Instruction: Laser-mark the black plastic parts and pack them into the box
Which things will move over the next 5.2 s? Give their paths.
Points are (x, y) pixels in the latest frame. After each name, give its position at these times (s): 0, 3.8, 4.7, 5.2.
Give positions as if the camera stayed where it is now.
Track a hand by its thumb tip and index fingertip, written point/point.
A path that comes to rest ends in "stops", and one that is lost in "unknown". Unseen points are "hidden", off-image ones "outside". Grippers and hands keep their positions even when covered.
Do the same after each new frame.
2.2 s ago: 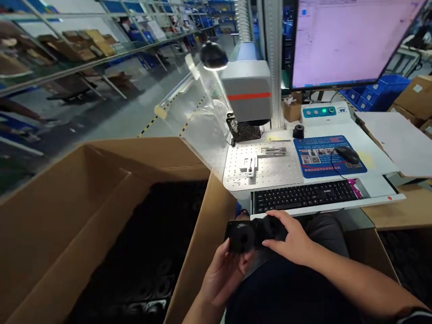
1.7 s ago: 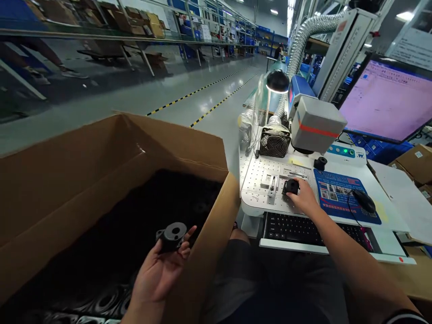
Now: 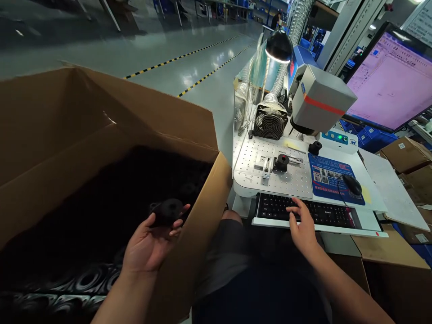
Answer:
black plastic flanged part: (167, 212) (299, 248) (301, 201) (283, 166)
left hand: (160, 216)/(178, 204) (296, 247)/(305, 249) (118, 263)/(112, 256) unknown
right hand: (293, 213)/(294, 197) (350, 265)/(355, 247) (294, 207)/(305, 192) (281, 171)/(286, 158)

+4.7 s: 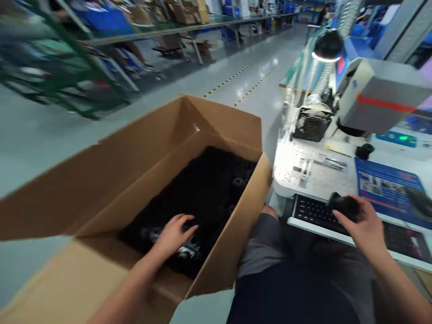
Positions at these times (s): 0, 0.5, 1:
black plastic flanged part: (344, 207) (324, 167) (322, 165)
right hand: (336, 212)/(349, 199) (321, 172)/(327, 159) (317, 168)/(326, 155)

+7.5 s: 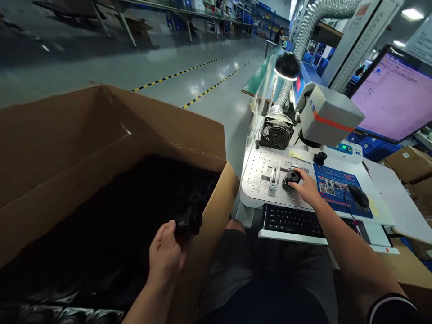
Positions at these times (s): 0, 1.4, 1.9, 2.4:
right hand: (290, 183)/(293, 170) (289, 181)/(299, 171) (301, 235)/(300, 218) (303, 221)/(303, 206)

